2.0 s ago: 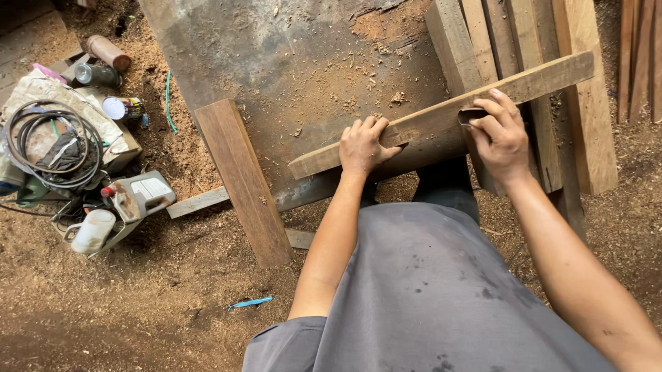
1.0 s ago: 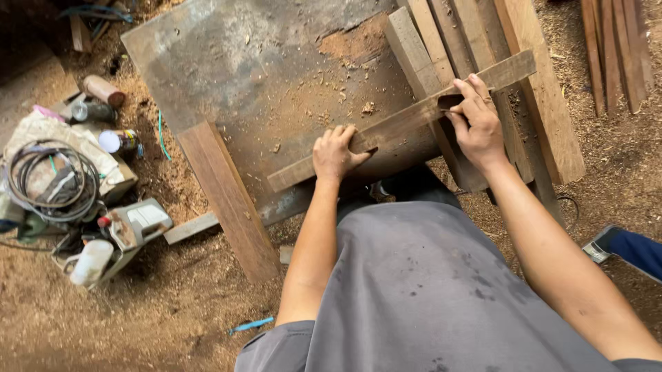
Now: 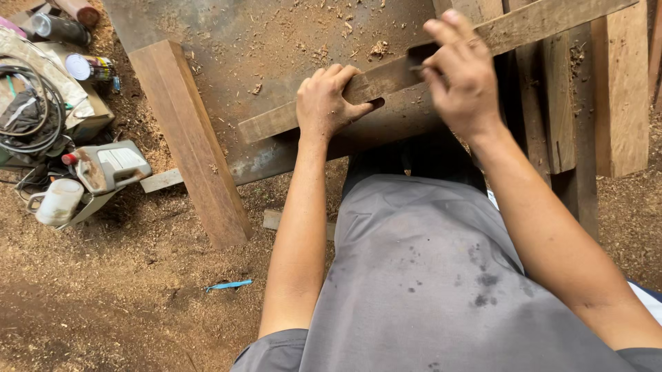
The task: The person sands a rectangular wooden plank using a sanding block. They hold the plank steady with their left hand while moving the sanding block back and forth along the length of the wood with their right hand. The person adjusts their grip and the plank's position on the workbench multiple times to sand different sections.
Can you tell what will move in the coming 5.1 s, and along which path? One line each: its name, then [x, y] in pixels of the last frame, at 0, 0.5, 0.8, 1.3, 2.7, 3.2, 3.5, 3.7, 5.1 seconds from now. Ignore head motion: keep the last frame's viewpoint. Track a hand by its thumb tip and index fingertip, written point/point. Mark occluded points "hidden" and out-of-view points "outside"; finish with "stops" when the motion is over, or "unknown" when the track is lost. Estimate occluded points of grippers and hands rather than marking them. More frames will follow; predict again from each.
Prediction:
long tapered wooden plank: [434, 62] [439, 61] [440, 69] [435, 67] [434, 74] [423, 85] [421, 85] [424, 78] [422, 79]
dark folded sandpaper piece: [423, 56] [377, 92] [420, 75] [381, 94] [449, 57] [410, 87] [466, 69] [365, 96] [380, 92]
left hand: [376, 104]/[356, 77] [373, 102]/[357, 77] [373, 114]/[356, 84] [377, 104]/[361, 75] [372, 112]/[358, 80] [371, 122]/[356, 95] [370, 119]/[355, 92] [364, 108]/[358, 84] [371, 115]/[353, 92]
right hand: [426, 66]/[433, 71] [379, 107]/[386, 109] [419, 89]/[424, 90] [386, 108]/[390, 108] [440, 71]/[446, 87] [400, 104]/[405, 107] [443, 83]/[450, 93] [374, 110]/[376, 110] [382, 94]/[373, 75]

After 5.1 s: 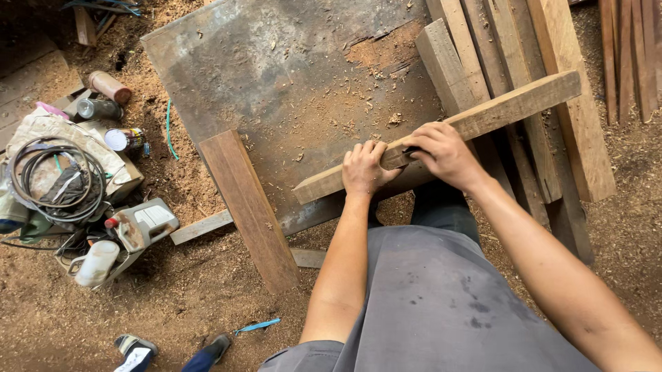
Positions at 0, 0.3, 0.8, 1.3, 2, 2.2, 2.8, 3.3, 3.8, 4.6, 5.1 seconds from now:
long tapered wooden plank: [439, 137] [440, 137] [441, 135] [441, 135] [438, 136] [441, 135] [440, 134] [442, 136] [451, 132] stops
dark folded sandpaper piece: [413, 153] [441, 138] [436, 147] [442, 143] [429, 152] [472, 132] [478, 121] [490, 122] [484, 142] [487, 118] [481, 122]
left hand: [399, 167]/[383, 150] [398, 169]/[383, 149] [398, 168]/[383, 148] [397, 169]/[383, 148] [395, 169]/[381, 148] [396, 169]/[382, 148] [397, 168]/[382, 148] [401, 168]/[383, 149] [408, 162]/[394, 142] [434, 124]/[424, 128] [429, 120]/[421, 129]
right hand: [414, 155]/[407, 142] [439, 142]/[436, 135] [435, 147]/[432, 144] [436, 146]/[435, 142] [414, 152]/[426, 146] [450, 128]/[467, 121] [457, 116]/[469, 106] [469, 116]/[482, 91] [467, 156]/[469, 103] [466, 116]/[481, 94] [458, 129]/[467, 99]

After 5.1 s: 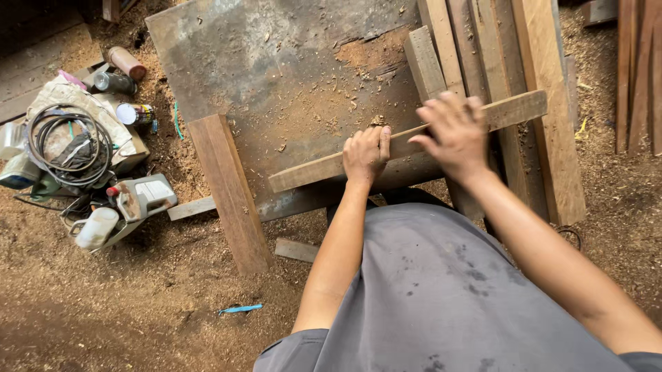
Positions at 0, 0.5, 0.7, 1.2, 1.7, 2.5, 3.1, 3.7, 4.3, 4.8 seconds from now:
long tapered wooden plank: [410, 142] [411, 142] [405, 143] [406, 131] [405, 138] [402, 131] [406, 143] [401, 142] [390, 141] [386, 139]
dark folded sandpaper piece: [432, 135] [425, 135] [414, 132] [456, 113] [460, 112] [408, 129] [397, 147] [500, 107] [431, 118] [413, 120]
left hand: [387, 128]/[383, 136] [424, 141]/[414, 120] [415, 136]/[406, 124] [376, 157]/[371, 132] [380, 157]/[365, 139] [383, 155]/[370, 137] [376, 164]/[370, 143] [409, 160]/[411, 124] [401, 149]/[404, 118] [401, 145]/[403, 116]
right hand: [411, 140]/[421, 113] [416, 144]/[423, 127] [409, 151]/[416, 132] [458, 124]/[457, 120] [454, 120]/[456, 117] [415, 141]/[417, 133] [405, 157]/[400, 154] [481, 122]/[480, 123] [432, 130]/[432, 134] [420, 130]/[415, 133]

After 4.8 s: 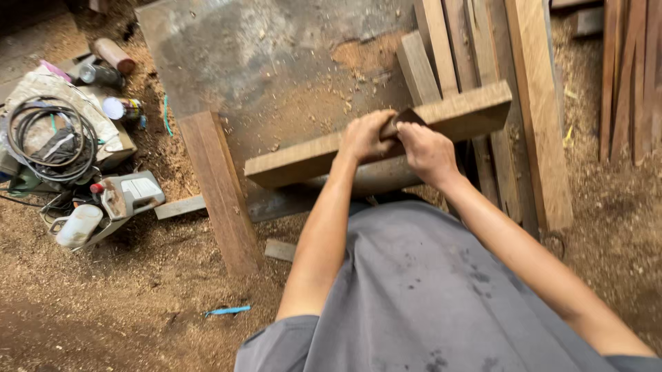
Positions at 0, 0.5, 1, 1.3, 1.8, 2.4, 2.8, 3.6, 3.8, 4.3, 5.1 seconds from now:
long tapered wooden plank: [381, 136] [386, 147] [385, 146] [385, 147] [379, 150] [383, 149] [383, 150] [385, 149] [385, 147] [379, 154] [380, 147]
dark folded sandpaper piece: [409, 119] [438, 125] [463, 110] [412, 131] [429, 129] [473, 113] [471, 123] [342, 162] [351, 156] [344, 164] [348, 156]
left hand: [396, 142]/[398, 113] [394, 160]/[398, 129] [391, 161]/[395, 129] [392, 160]/[395, 128] [394, 163]/[399, 127] [406, 161]/[409, 125] [401, 164]/[402, 130] [327, 176]/[324, 145] [324, 175]/[320, 152] [321, 172]/[317, 158] [329, 173]/[317, 156]
right hand: [415, 129]/[410, 131] [448, 138]/[436, 136] [466, 120]/[462, 119] [419, 144]/[418, 138] [439, 138]/[431, 126] [462, 130]/[465, 127] [467, 140]/[472, 135] [351, 170]/[353, 164] [352, 170]/[352, 164] [346, 175]/[334, 147] [348, 173]/[335, 137]

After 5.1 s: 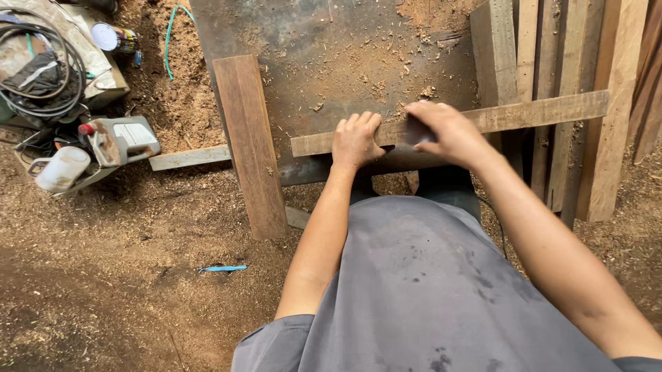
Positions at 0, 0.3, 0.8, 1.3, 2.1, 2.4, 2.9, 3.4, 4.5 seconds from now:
long tapered wooden plank: [450, 124] [448, 129] [454, 129] [452, 132] [449, 128] [452, 130] [453, 126] [468, 118] [465, 117]
dark folded sandpaper piece: [419, 129] [438, 134] [432, 136] [436, 138] [404, 140] [446, 136] [477, 126] [497, 119] [493, 116]
left hand: [383, 145]/[376, 125] [372, 150]/[372, 132] [371, 146]/[373, 131] [372, 147]/[374, 133] [374, 147]/[374, 131] [381, 153]/[385, 122] [408, 144]/[406, 115] [443, 118]/[424, 108] [425, 102]/[418, 110]
right hand: [415, 148]/[408, 106] [434, 154]/[421, 111] [430, 153]/[422, 113] [433, 154]/[426, 114] [411, 152]/[400, 123] [444, 153]/[440, 116] [475, 142]/[473, 115] [490, 135]/[488, 92] [495, 119]/[490, 118]

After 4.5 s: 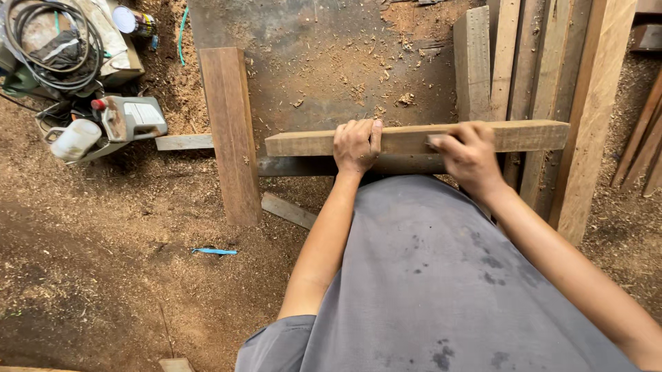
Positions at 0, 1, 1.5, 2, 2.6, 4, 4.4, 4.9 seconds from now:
long tapered wooden plank: [418, 138] [413, 140] [415, 141] [417, 148] [417, 143] [411, 119] [407, 124] [402, 139]
dark folded sandpaper piece: [439, 142] [434, 138] [415, 143] [465, 149] [452, 159] [503, 109] [475, 110] [507, 123]
left hand: [379, 120]/[375, 127] [370, 118]/[370, 125] [373, 121]/[370, 130] [420, 145]/[399, 133] [405, 163]/[415, 132] [420, 154]/[416, 93] [400, 149]/[415, 99] [398, 165]/[409, 114]
right hand: [441, 144]/[435, 143] [431, 139]/[431, 135] [426, 147]/[423, 138] [468, 158]/[475, 136] [457, 179]/[445, 164] [498, 122]/[497, 108] [467, 125]/[460, 113] [487, 129]/[486, 127]

